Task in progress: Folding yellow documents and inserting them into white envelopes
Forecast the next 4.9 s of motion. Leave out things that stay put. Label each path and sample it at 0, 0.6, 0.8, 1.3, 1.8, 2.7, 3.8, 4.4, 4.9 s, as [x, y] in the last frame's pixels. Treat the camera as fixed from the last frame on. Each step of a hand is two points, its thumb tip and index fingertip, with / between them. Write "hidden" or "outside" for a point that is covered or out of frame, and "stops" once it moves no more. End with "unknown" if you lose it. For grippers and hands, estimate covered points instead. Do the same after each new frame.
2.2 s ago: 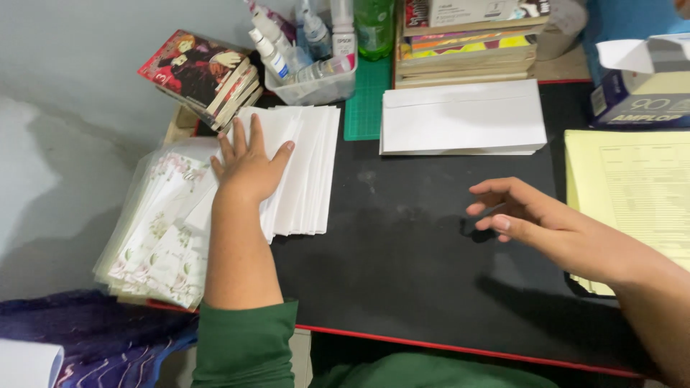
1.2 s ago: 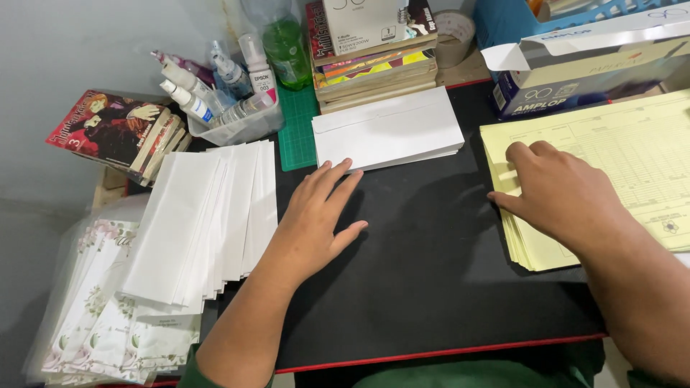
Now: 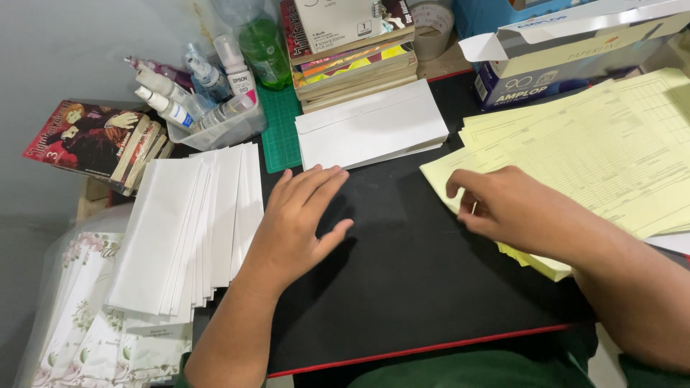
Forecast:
yellow printed form sheet: [566, 172] [407, 175] [384, 170] [377, 237] [381, 245] [376, 246] [347, 248] stops
left hand: [350, 227]/[347, 177] [310, 221]/[294, 196] [255, 184]/[238, 167] [282, 259]/[258, 219] [298, 305]/[267, 324] [362, 281]/[367, 223] [363, 277]/[352, 194] [375, 275]/[362, 198] [387, 276]/[371, 196]
right hand: [463, 218]/[455, 208] [613, 203]/[470, 162] [547, 225]/[499, 139] [466, 200]/[459, 126] [458, 191]/[451, 118] [447, 180]/[450, 115] [420, 260]/[403, 232] [407, 273]/[396, 237] [407, 274]/[394, 230]

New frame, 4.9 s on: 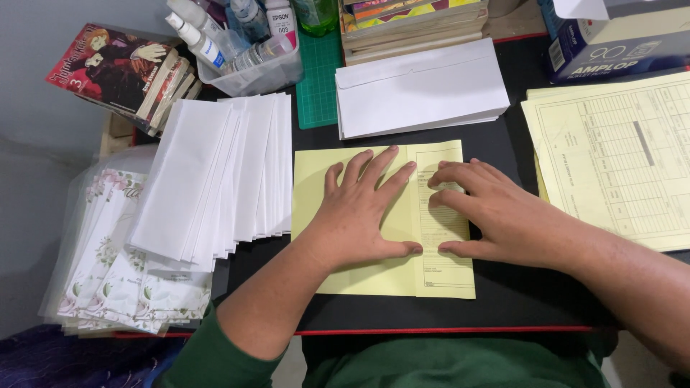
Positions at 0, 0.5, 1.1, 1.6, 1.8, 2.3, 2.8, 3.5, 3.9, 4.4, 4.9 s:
yellow printed form sheet: [388, 221] [388, 221] [390, 220] [392, 219] [396, 218] [423, 203] [454, 236] [449, 227] [453, 222] [464, 222] [436, 231]
left hand: [420, 251]/[414, 165] [421, 258]/[413, 163] [421, 261]/[412, 162] [421, 261]/[407, 144] [416, 241]/[379, 119] [132, 206]/[215, 95] [406, 249]/[410, 198] [404, 218]/[398, 168] [401, 221]/[397, 162] [401, 221]/[393, 143] [405, 247]/[409, 187]
right hand: [442, 252]/[434, 204] [461, 262]/[452, 165] [435, 212]/[449, 145] [455, 204]/[476, 111] [455, 213]/[442, 162] [518, 197]/[521, 196] [538, 229]/[514, 232] [527, 223]/[516, 221] [520, 204]/[507, 218] [522, 212]/[525, 219] [476, 224]/[451, 200]

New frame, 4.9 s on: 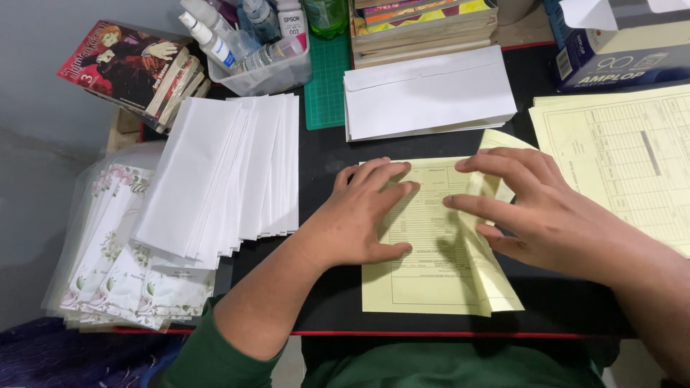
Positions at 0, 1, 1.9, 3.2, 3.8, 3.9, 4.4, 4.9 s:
yellow printed form sheet: [440, 235] [427, 238] [433, 236] [420, 226] [434, 230] [438, 228] [447, 225] [449, 226]
left hand: [409, 251]/[414, 190] [441, 279]/[435, 176] [442, 312]/[445, 170] [375, 201]/[355, 162] [397, 182]/[375, 186] [403, 193]/[400, 193] [443, 239]/[451, 193] [451, 242]/[461, 194]
right hand: [481, 229]/[456, 204] [466, 285]/[464, 207] [462, 215]/[478, 123] [499, 242]/[457, 244] [460, 241]/[444, 208] [462, 241]/[444, 208] [479, 207]/[470, 192] [465, 230]/[455, 179]

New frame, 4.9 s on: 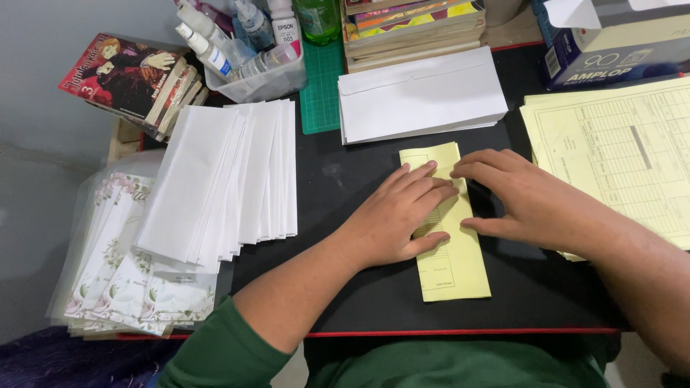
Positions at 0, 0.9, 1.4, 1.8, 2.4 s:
left hand: [448, 237]/[456, 190] [441, 285]/[421, 160] [428, 237]/[405, 161] [433, 274]/[404, 160] [432, 307]/[414, 170]
right hand: [462, 226]/[450, 176] [466, 242]/[448, 175] [468, 240]/[451, 181] [461, 234]/[443, 191] [463, 232]/[446, 185]

